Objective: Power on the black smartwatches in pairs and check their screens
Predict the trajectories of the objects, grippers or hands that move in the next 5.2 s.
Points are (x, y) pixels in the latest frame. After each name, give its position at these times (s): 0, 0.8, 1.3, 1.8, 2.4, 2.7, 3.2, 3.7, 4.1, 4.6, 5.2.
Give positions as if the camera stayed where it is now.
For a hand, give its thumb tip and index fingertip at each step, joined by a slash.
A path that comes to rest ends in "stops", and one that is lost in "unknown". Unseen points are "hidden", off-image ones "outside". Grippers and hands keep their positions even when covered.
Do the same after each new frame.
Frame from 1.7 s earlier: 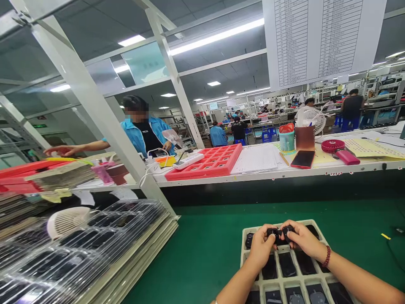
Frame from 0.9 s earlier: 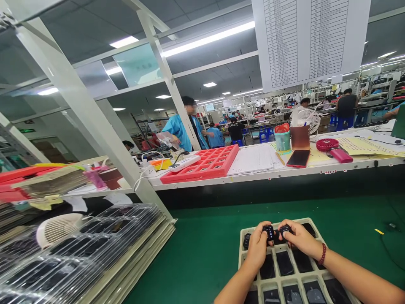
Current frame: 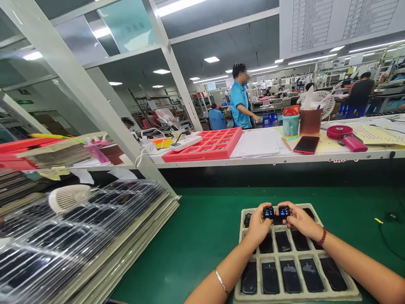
left hand: (269, 223)/(271, 206) (272, 220)/(271, 203) (273, 215)/(274, 207) (272, 216)/(274, 206) (272, 216)/(275, 211) (272, 216)/(275, 211) (272, 216)/(275, 212) (271, 220)/(272, 206) stops

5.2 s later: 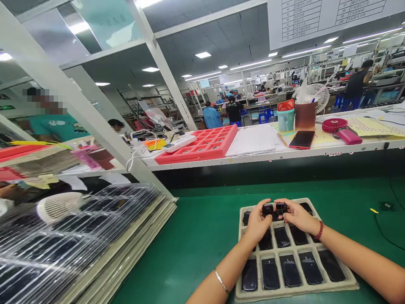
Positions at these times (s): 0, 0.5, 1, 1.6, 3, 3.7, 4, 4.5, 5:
left hand: (271, 217)/(271, 201) (270, 219)/(273, 202) (270, 218)/(272, 202) (269, 216)/(269, 201) (273, 215)/(274, 209) (269, 208)/(273, 208) (268, 208)/(273, 206) (271, 214)/(273, 203) (271, 218)/(272, 204)
right hand: (284, 216)/(274, 203) (284, 214)/(274, 202) (283, 216)/(274, 205) (283, 217)/(273, 206) (281, 212)/(274, 208) (279, 212)/(278, 215) (280, 213)/(278, 212) (280, 215)/(277, 207) (282, 218)/(277, 206)

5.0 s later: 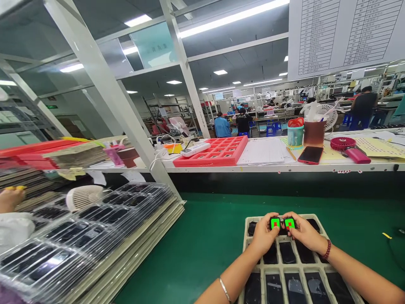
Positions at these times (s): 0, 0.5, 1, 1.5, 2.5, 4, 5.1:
black smartwatch: (275, 224) (275, 225) (274, 225) (276, 222) (275, 221) (271, 211) (276, 221)
black smartwatch: (289, 223) (291, 223) (292, 225) (290, 222) (291, 221) (295, 208) (293, 221)
left hand: (277, 230)/(279, 216) (279, 226)/(280, 221) (278, 223)/(280, 222) (277, 231)/(280, 217) (278, 229)/(280, 217) (268, 211)/(275, 213) (280, 227)/(280, 215)
right hand: (289, 231)/(284, 219) (288, 228)/(285, 222) (288, 226)/(286, 226) (291, 230)/(285, 218) (290, 229)/(283, 216) (297, 209)/(289, 210) (289, 227)/(286, 219)

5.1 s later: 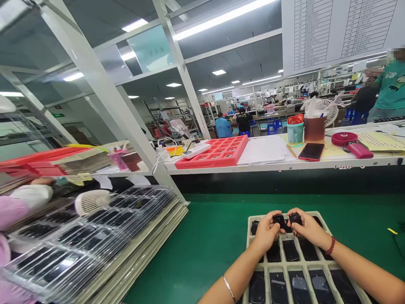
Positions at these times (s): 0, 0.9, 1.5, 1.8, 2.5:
right hand: (291, 225)/(288, 217) (294, 228)/(288, 218) (294, 229)/(288, 219) (294, 228)/(288, 220) (292, 217)/(285, 207)

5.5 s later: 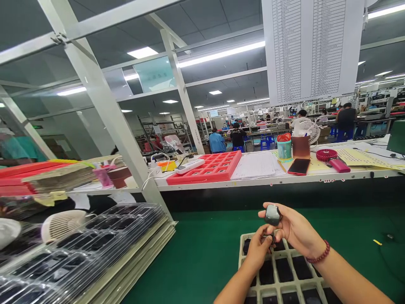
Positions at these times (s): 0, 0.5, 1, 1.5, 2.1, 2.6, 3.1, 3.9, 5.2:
black smartwatch: (273, 214) (271, 219) hidden hidden (285, 227) (282, 227) (282, 231) stops
right hand: (277, 209)/(266, 208) (271, 219)/(263, 212) unknown

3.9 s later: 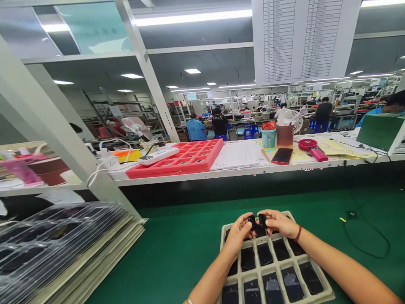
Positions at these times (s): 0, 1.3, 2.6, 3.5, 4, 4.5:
left hand: (252, 221)/(252, 214) (254, 227)/(253, 218) (251, 230)/(251, 222) (250, 225)/(251, 216) (254, 230)/(254, 219) (255, 229)/(254, 221)

